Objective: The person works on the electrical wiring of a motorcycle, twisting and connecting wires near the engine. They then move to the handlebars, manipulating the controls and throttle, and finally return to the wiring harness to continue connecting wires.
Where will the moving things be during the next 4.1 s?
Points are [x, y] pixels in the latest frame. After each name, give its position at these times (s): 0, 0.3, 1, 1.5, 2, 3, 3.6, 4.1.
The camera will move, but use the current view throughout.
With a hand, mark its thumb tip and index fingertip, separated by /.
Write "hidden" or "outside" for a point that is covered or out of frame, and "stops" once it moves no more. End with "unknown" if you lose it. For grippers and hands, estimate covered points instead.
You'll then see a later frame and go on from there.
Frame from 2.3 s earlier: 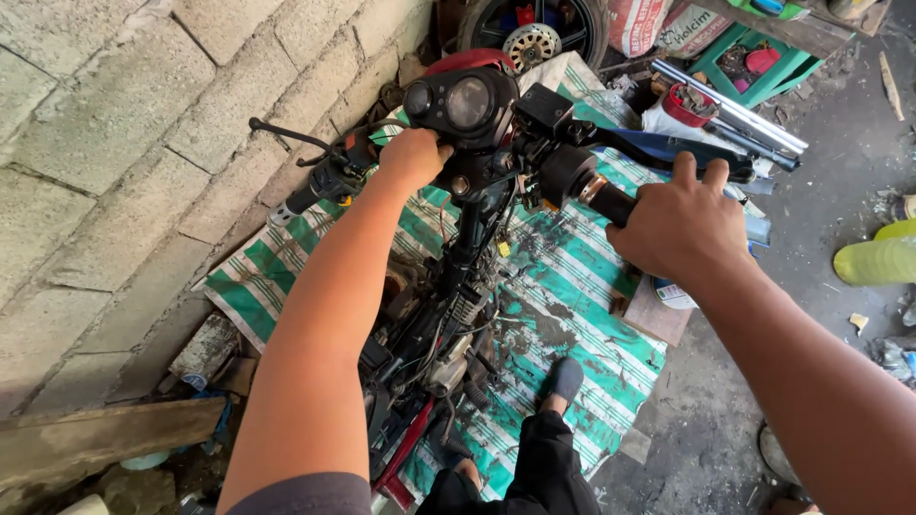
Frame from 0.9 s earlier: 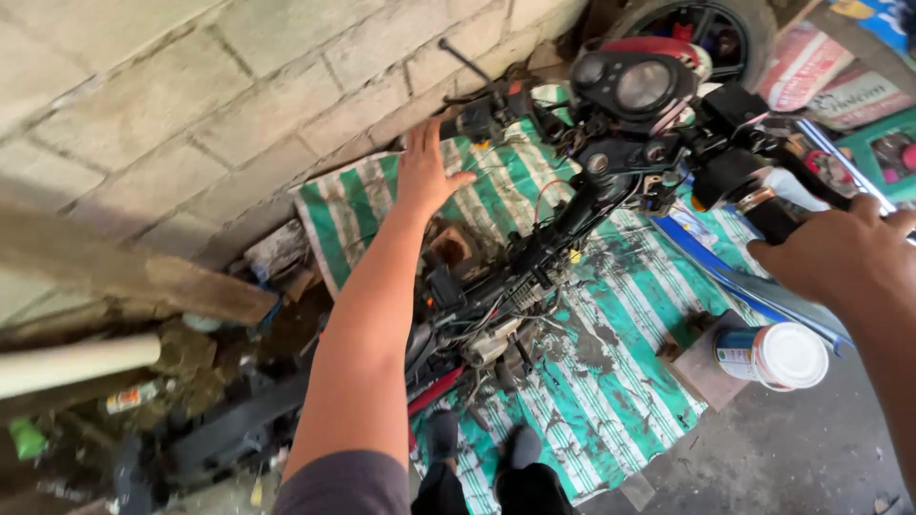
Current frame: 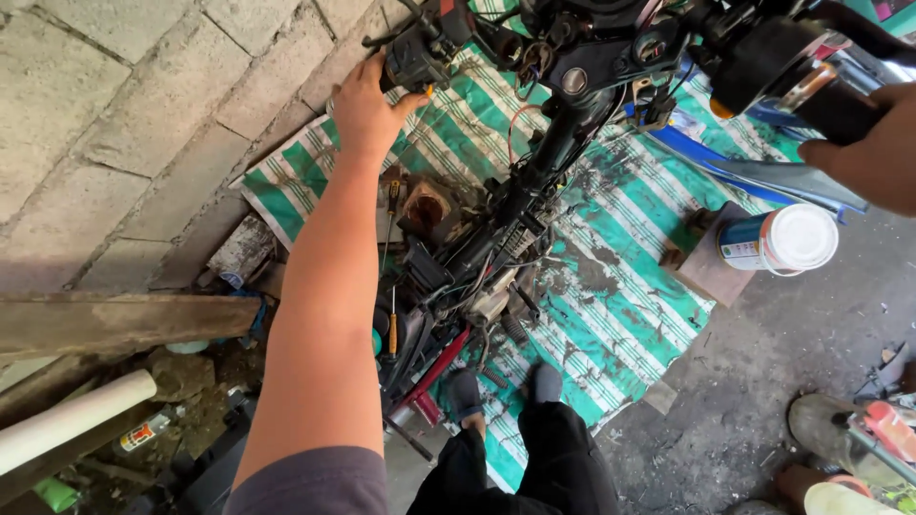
right hand: [801, 144]/[860, 108] [813, 139]/[874, 93] [798, 153]/[852, 124] [795, 153]/[849, 131] [792, 152]/[847, 134] [790, 155]/[852, 148] [795, 162]/[853, 140] [786, 171]/[849, 163]

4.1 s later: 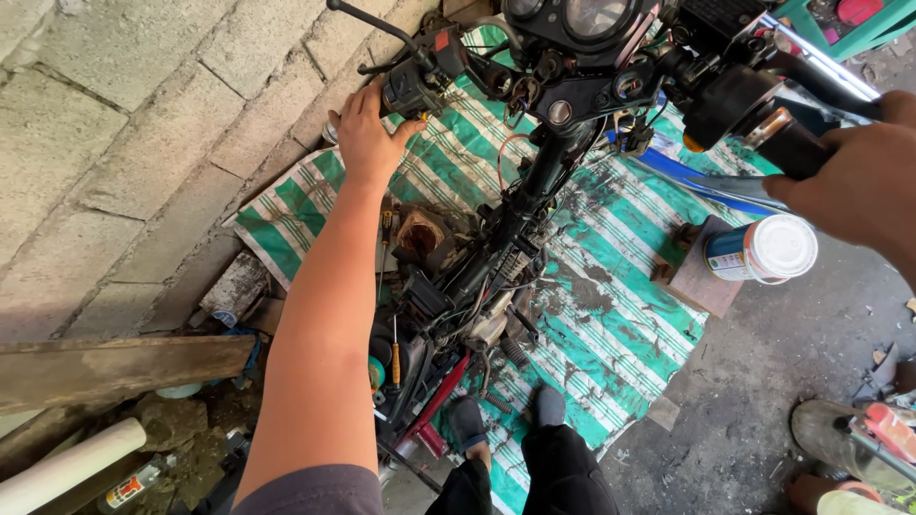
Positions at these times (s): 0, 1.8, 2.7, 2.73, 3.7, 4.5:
black motorcycle handlebar with gauges: [591, 92] [589, 113] [597, 102] stops
right hand: [767, 183]/[824, 174] [769, 196]/[812, 180] [769, 214]/[805, 203] [767, 216]/[804, 204] [762, 220]/[782, 195] [751, 226]/[776, 210]

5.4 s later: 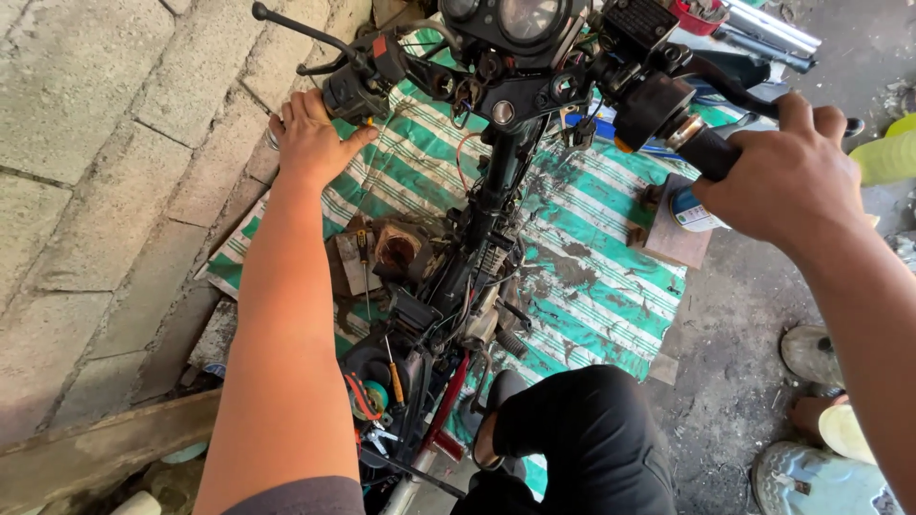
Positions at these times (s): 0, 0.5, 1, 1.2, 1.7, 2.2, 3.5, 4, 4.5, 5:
left hand: [376, 128]/[318, 91] [379, 145]/[316, 96] [381, 146]/[322, 105] [377, 139]/[322, 103] [376, 133]/[323, 101] [376, 132]/[318, 107] [367, 132]/[318, 110] [369, 133]/[317, 107] [365, 129]/[313, 98] [371, 131]/[312, 99]

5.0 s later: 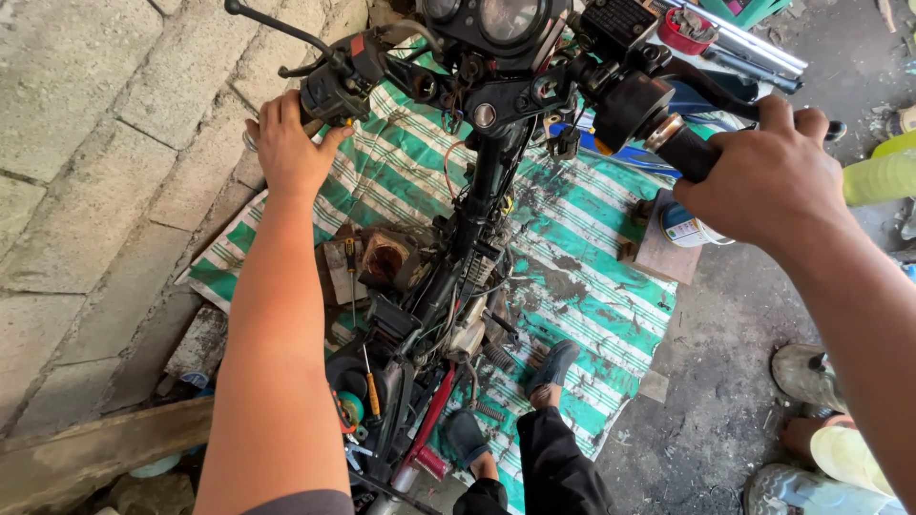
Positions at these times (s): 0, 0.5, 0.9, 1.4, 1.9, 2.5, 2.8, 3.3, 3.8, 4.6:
left hand: [352, 126]/[293, 92] [352, 127]/[294, 95] [324, 58]/[297, 66] [395, 67]/[357, 21] [371, 54]/[347, 28] [372, 58]/[340, 21] [372, 54]/[346, 34] [383, 73]/[335, 29] [384, 75]/[344, 28] [371, 70]/[346, 29]
right hand: [680, 185]/[704, 158] [681, 179]/[705, 152] [676, 180]/[699, 150] [691, 179]/[700, 162] [679, 184]/[684, 150] stops

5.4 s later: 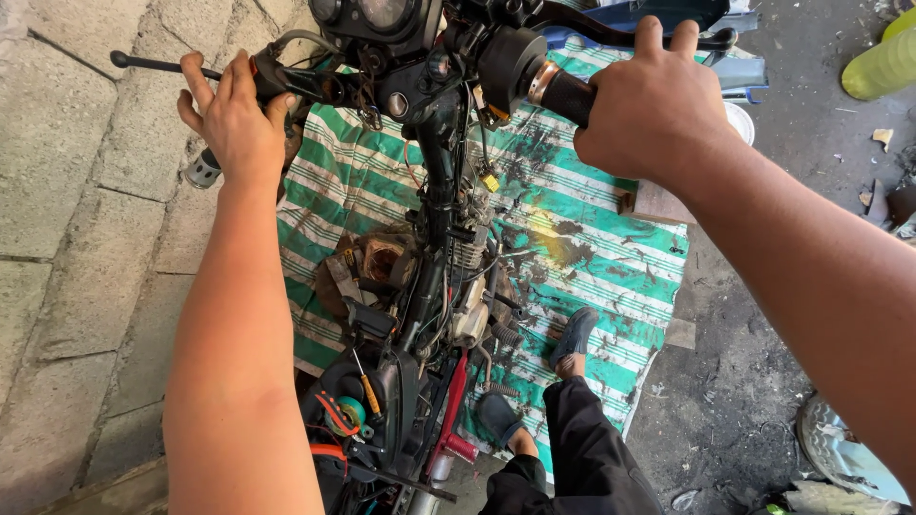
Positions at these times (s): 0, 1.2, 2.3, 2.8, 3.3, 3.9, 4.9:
left hand: [296, 93]/[245, 56] [296, 95]/[248, 56] [292, 102]/[261, 62] [290, 97]/[261, 64] [287, 94]/[232, 37] [295, 95]/[223, 37] [301, 95]/[242, 53]

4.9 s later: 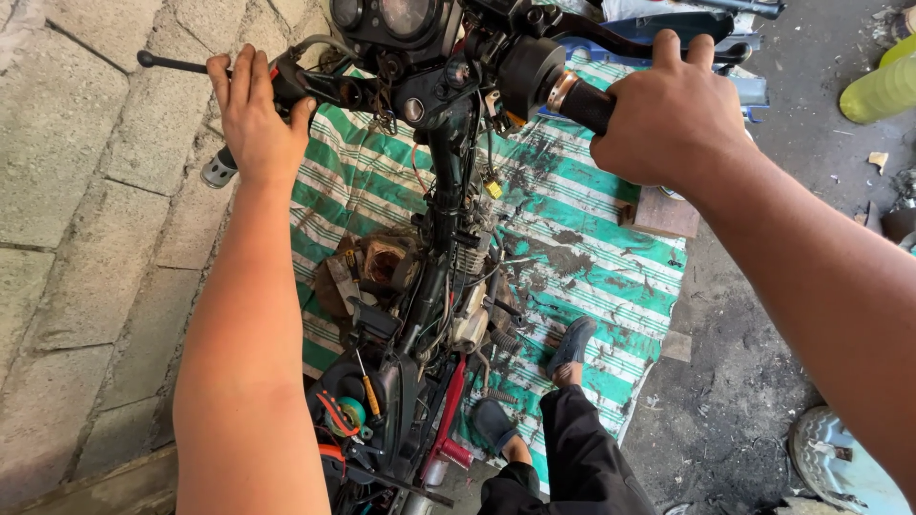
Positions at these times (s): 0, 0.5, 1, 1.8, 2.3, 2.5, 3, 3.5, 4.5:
left hand: [314, 96]/[259, 53] [314, 95]/[260, 54] [306, 96]/[278, 65] [308, 94]/[270, 65] [307, 97]/[271, 62] [304, 96]/[273, 63] [311, 97]/[268, 58] [312, 105]/[278, 70] [310, 95]/[253, 52]

